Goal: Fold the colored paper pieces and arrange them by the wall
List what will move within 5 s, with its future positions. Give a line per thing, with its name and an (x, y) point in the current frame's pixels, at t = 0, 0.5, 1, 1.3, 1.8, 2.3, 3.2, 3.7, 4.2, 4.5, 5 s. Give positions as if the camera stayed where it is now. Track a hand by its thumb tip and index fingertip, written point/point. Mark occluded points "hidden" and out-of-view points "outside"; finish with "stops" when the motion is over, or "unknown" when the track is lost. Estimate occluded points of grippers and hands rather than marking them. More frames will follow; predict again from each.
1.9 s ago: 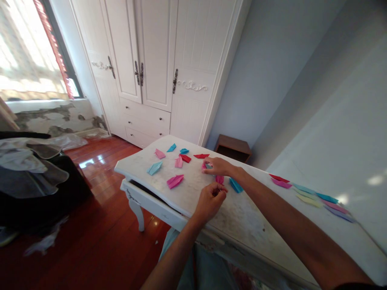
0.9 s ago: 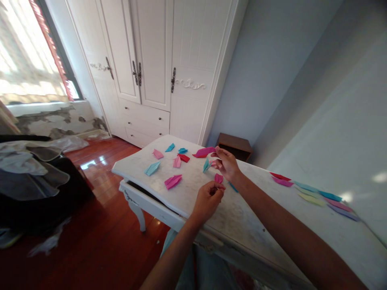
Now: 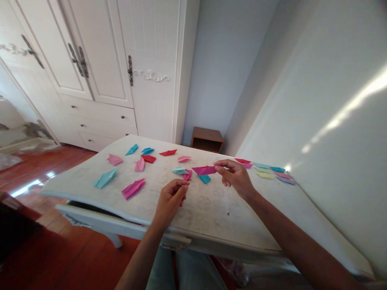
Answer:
magenta paper boat: (204, 170) (244, 170) (242, 171) (242, 170) (242, 168) (246, 170) stops
red paper boat: (168, 152) (168, 152) (168, 152) (168, 152) (168, 152) (168, 152) (168, 152) (168, 152) (176, 152) (206, 157) (238, 171)
left hand: (189, 186)/(189, 186) (190, 186)/(188, 186) (189, 187)/(186, 186) (189, 186)/(185, 185) (189, 187)/(185, 186) (189, 186)/(186, 187) (148, 157)/(151, 154) (167, 156)/(166, 153) (171, 154)/(171, 153) (200, 157)/(199, 156) (233, 169)/(223, 170)
right hand: (216, 168)/(214, 166) (251, 167)/(249, 169) (243, 177)/(244, 171) (241, 177)/(243, 172) (240, 175)/(243, 170) (233, 180)/(233, 188) (220, 207)/(229, 214) (220, 205)/(228, 214) stops

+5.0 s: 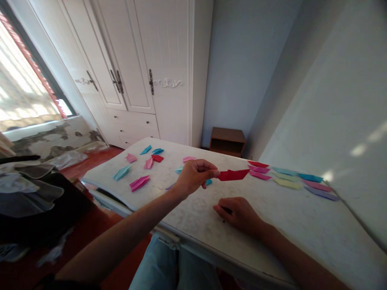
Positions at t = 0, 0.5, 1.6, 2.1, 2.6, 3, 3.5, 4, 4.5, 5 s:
red paper boat: (233, 175) (262, 180) (318, 199) (319, 200) (323, 198) (315, 197) stops
left hand: (223, 172)/(216, 172) (248, 175)/(246, 177) (305, 193)/(305, 194) (314, 198)/(305, 196) (322, 196)/(313, 188) (275, 187)/(275, 189) (176, 189)/(176, 192) (166, 181)/(167, 185) (164, 182)/(164, 184) (152, 174)/(156, 177)

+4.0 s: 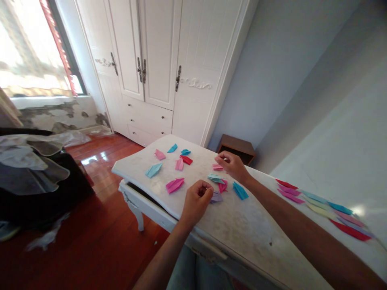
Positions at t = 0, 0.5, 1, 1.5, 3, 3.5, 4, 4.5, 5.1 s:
blue paper boat: (172, 148) (172, 148) (171, 149) (191, 136) (305, 209) (304, 205) (302, 204) (308, 209) (308, 209)
left hand: (213, 189)/(212, 192) (211, 189)/(210, 192) (198, 178)/(200, 182) (205, 181)/(206, 185) (218, 188)/(207, 186) unknown
right hand: (216, 158)/(217, 162) (177, 149)/(170, 145) (176, 149)/(172, 149) (192, 141)/(191, 141) (314, 213)/(307, 205) (296, 213)/(298, 204) (297, 211)/(303, 201) (284, 212)/(296, 229) (282, 221)/(298, 238)

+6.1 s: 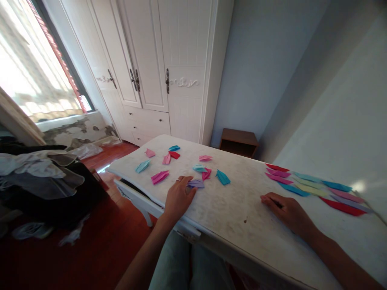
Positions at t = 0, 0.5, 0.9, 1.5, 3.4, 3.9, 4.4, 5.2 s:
lavender paper boat: (196, 184) (193, 180) (192, 183) (192, 180) (341, 206) (363, 230) (365, 237) (381, 234)
left hand: (194, 188)/(194, 178) (190, 177)/(189, 176) (190, 175)/(187, 183) (194, 185)/(191, 179) (341, 200)/(335, 194) (362, 217)/(358, 215) (376, 230)/(365, 225) outside
right hand: (262, 198)/(263, 206) (262, 197)/(264, 206) (262, 197)/(264, 206) (262, 198)/(262, 204) (259, 197)/(257, 189) (255, 196)/(251, 184) (251, 200)/(249, 196) (252, 197)/(252, 198)

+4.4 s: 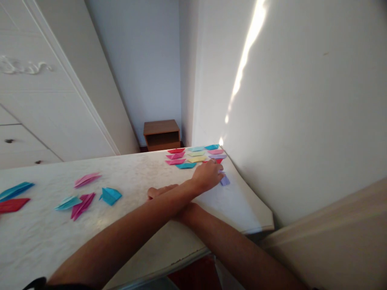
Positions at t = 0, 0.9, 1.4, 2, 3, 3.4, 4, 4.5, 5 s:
lavender paper boat: (224, 180) (230, 172) stops
wide blue paper boat: hidden hidden hidden hidden (97, 211) outside (121, 201) (212, 179) (210, 177)
left hand: (224, 174)/(222, 172) (234, 185)/(235, 179) (228, 186)/(230, 185) (123, 223)/(129, 227) (13, 255)/(33, 246) (18, 252)/(37, 243) (28, 248)/(49, 236) (37, 246)/(56, 233) (51, 242)/(57, 231)
right hand: (148, 206)/(151, 200) (149, 202)/(153, 200) (149, 202)/(153, 201) (152, 199)/(157, 201) (114, 199)/(120, 198) (38, 241)/(73, 226) (145, 198)/(156, 187) (220, 177)/(221, 173) (209, 187)/(213, 179)

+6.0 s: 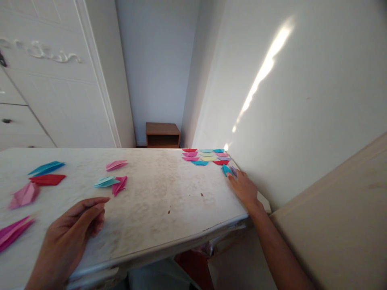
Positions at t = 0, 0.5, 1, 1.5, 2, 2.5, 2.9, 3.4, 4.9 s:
pale turquoise paper boat: (106, 182) (106, 182) (106, 182) (106, 182) (110, 185) (73, 181) (106, 184) (200, 169) (218, 171)
left hand: (107, 206)/(105, 202) (106, 206)/(105, 201) (105, 204)/(105, 201) (92, 212)/(96, 208) (108, 192)/(112, 180) (69, 181)/(71, 195) (99, 180)/(100, 196) (203, 166)/(196, 170) (218, 174)/(217, 171)
right hand: (229, 174)/(234, 170) (229, 173)/(232, 169) (216, 180)/(213, 182) (183, 203)/(191, 209) (183, 205)/(192, 210) (184, 206)/(190, 211) (183, 204)/(191, 210) (183, 202)/(188, 207) (183, 206)/(184, 206)

